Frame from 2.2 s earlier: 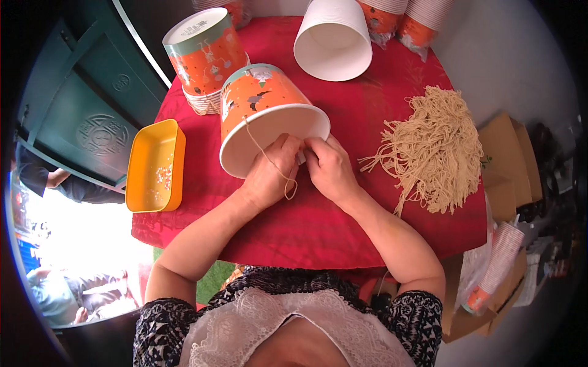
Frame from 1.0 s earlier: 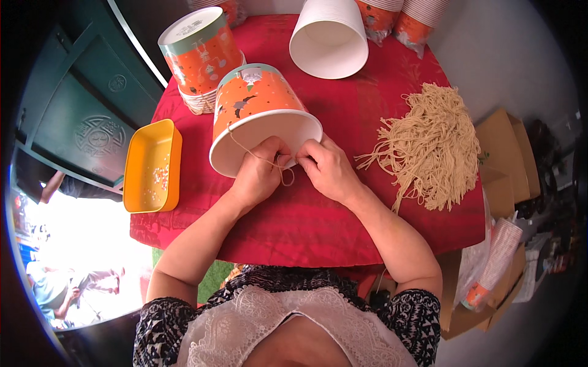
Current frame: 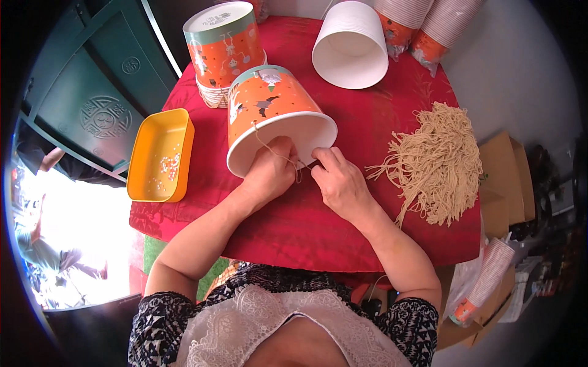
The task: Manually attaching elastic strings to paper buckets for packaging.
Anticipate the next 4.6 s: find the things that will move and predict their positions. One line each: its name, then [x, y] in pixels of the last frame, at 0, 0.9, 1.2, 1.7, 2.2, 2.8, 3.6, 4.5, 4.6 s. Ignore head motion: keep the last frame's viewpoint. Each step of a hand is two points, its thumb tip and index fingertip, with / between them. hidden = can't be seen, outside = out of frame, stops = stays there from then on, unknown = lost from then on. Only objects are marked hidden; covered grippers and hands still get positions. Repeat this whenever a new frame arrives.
tan elastic string: [280, 155] [289, 144] [290, 143] [292, 146] [292, 148] [295, 150] [296, 151] [294, 168] [293, 163]
left hand: [290, 157]/[289, 156] [309, 158]/[309, 159] [309, 159]/[308, 158] [302, 164]/[303, 163] stops
right hand: [319, 176]/[324, 178] [320, 171]/[323, 172] [321, 171]/[322, 171] [317, 173]/[322, 173] [316, 167]/[324, 166] [334, 158]/[337, 161] [331, 160]/[331, 165] [321, 163]/[322, 164] [321, 164]/[320, 163]

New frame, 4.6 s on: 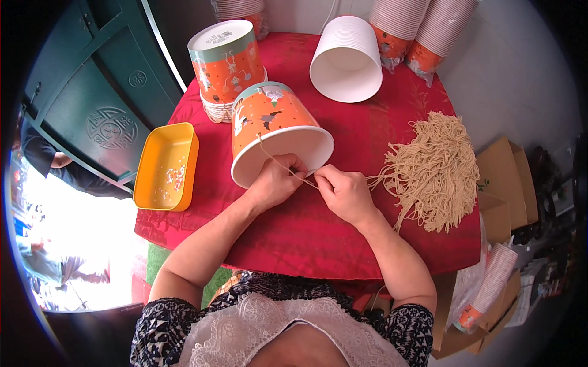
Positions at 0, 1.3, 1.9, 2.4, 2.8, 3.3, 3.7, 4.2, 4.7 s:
right hand: [320, 176]/[319, 174] [315, 183]/[317, 182] [314, 178]/[317, 178] [313, 175]/[318, 178] [327, 168]/[328, 159] [317, 173]/[318, 160] [315, 176]/[316, 172] stops

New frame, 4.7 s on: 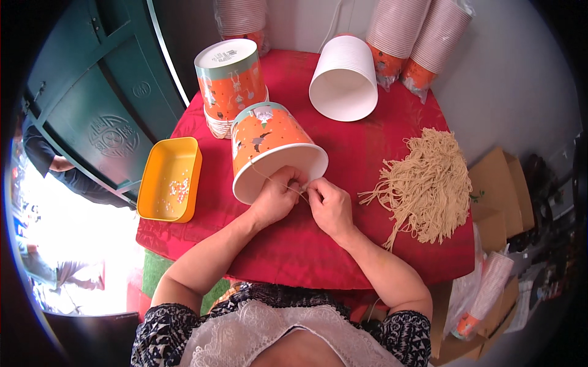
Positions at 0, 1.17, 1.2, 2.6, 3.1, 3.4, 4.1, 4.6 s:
left hand: [299, 187]/[303, 185] [298, 193]/[296, 192] [298, 192]/[296, 192] [297, 196]/[297, 193] [296, 191]/[293, 192] [293, 191]/[291, 191] [288, 190]/[286, 187] [289, 188]/[286, 185]
right hand: [311, 188]/[312, 187] [309, 193]/[310, 190] [309, 193]/[309, 190] [311, 191]/[309, 189] [311, 192]/[311, 189] [311, 193]/[314, 192] [310, 196]/[314, 200] [309, 198]/[313, 200]

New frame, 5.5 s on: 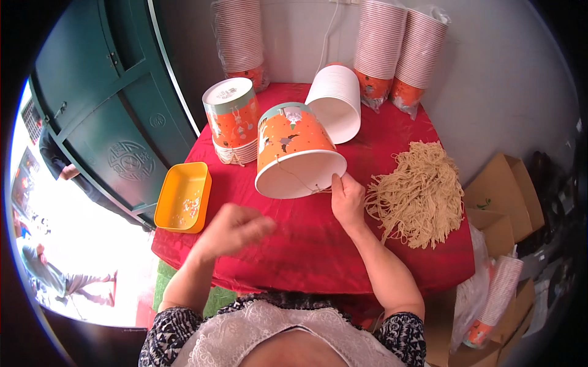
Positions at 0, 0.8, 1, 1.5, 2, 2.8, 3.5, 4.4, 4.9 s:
orange Halloween paper bucket: [297, 150] [258, 144] [264, 150] [235, 148] [227, 148] [253, 153] [222, 169] [164, 87] [210, 90]
tan elastic string: [301, 181] [278, 185] [321, 189] [259, 193] [275, 182] [283, 210] [256, 227] [171, 129] [209, 133]
left hand: [268, 219]/[264, 229] [232, 144]/[250, 138] [242, 152]/[265, 146] [235, 159]/[239, 143] [219, 156]/[239, 150] [233, 181]/[242, 155] [181, 178]/[211, 168] [177, 100]/[153, 86] [219, 108]/[195, 81]
right hand: [332, 174]/[333, 183] [286, 191]/[285, 174] [263, 193]/[262, 178] [261, 192]/[268, 196] [239, 212]/[240, 209] [302, 148]/[308, 155] [295, 168]/[299, 168] [314, 192]/[310, 191] [318, 194]/[314, 196]

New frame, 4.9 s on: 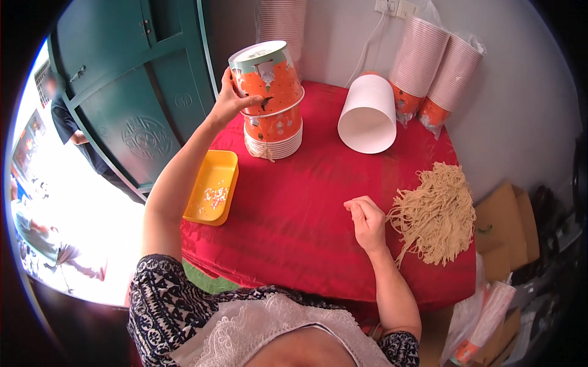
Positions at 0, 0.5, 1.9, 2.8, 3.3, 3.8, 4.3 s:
orange Halloween paper bucket: [266, 79] [273, 100] [276, 105] stops
tan elastic string: [256, 124] [266, 144] [272, 147] [272, 147] hidden hidden hidden
left hand: [263, 98]/[238, 66] [271, 118]/[239, 80] [257, 74]/[250, 58] [312, 83]/[303, 69] [342, 117]/[334, 116] [338, 128]/[331, 128] [334, 131]/[335, 124]
right hand: [354, 203]/[348, 204] [351, 205]/[345, 207] [356, 206]/[351, 209] [351, 209]/[347, 210] [388, 171]/[392, 168] [386, 141]/[393, 144] [386, 153]/[389, 141]

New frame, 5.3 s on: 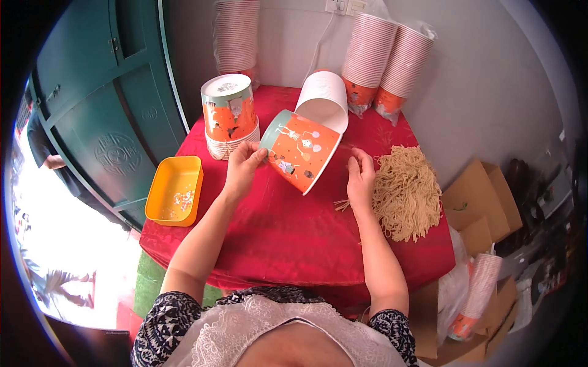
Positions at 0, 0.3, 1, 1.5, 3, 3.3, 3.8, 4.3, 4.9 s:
orange Halloween paper bucket: [301, 150] [297, 152] [296, 159] [297, 156] [303, 159] [303, 155] [304, 159] [298, 168] [298, 168]
left hand: [263, 148]/[262, 149] [263, 155]/[261, 155] [277, 172]/[271, 169] [293, 190]/[291, 183] [290, 190]/[287, 184] [283, 183]/[282, 180] [180, 181]/[177, 181] [189, 185]/[187, 156] [223, 194]/[228, 186]
right hand: [353, 157]/[356, 147] [323, 176]/[319, 168] [306, 185]/[308, 180] [301, 193]/[303, 187] [296, 198]/[299, 192] [305, 191]/[307, 184] [329, 174]/[328, 168] [320, 214]/[322, 216] outside

